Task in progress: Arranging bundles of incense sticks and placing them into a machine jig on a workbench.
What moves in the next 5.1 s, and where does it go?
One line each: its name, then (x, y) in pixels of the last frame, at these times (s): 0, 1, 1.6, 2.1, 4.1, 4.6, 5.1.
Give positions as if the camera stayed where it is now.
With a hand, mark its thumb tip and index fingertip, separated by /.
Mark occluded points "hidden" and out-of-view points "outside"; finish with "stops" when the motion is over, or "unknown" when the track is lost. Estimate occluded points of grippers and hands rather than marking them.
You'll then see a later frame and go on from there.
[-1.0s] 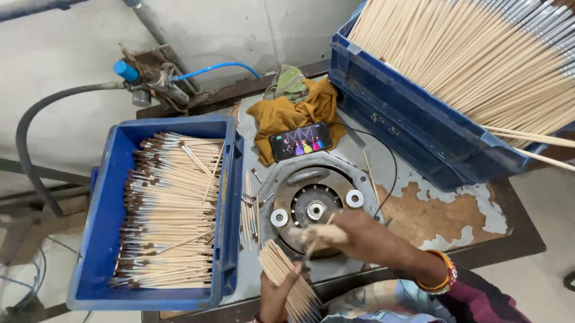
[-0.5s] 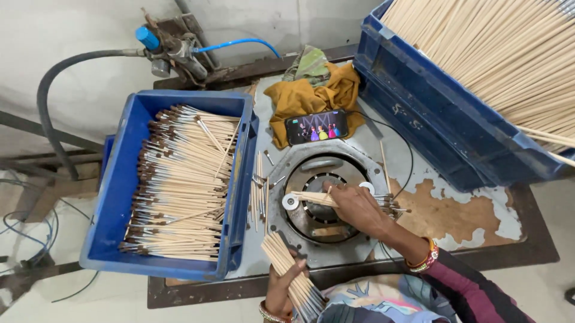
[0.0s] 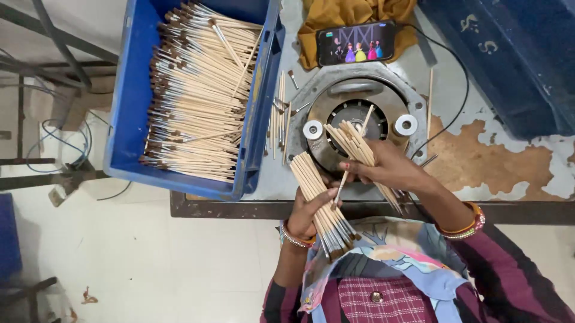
bundle of wooden-handled brushes: (367, 163) (394, 171) (394, 192) outside outside hidden hidden
bundle of wooden-handled brushes: (323, 205) (308, 193) (305, 198) (305, 195) hidden (293, 206) (293, 209)
left hand: (331, 192)/(327, 182) (317, 185)/(311, 176) (310, 189)/(305, 180) (310, 186)/(306, 178) unknown
right hand: (342, 166)/(346, 162) (373, 162)/(370, 154) (375, 208)/(374, 193) (491, 11)/outside outside outside outside

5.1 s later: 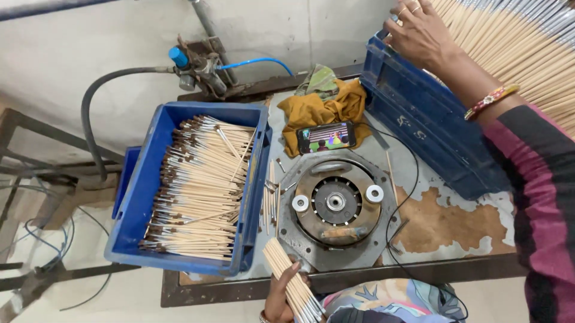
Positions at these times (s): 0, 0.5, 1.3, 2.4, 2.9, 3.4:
bundle of wooden-handled brushes: (294, 283) (202, 206) (198, 232) hidden hidden hidden
left hand: (294, 265)/(291, 259) (210, 213)/(199, 203) (217, 226)/(197, 211) (216, 221)/(199, 218) (217, 222)/(202, 218) (194, 235)/(181, 235)
right hand: (387, 41)/(391, 24) (322, 129)/(327, 118) (326, 130)/(327, 120) (359, 219)/(338, 196) unknown

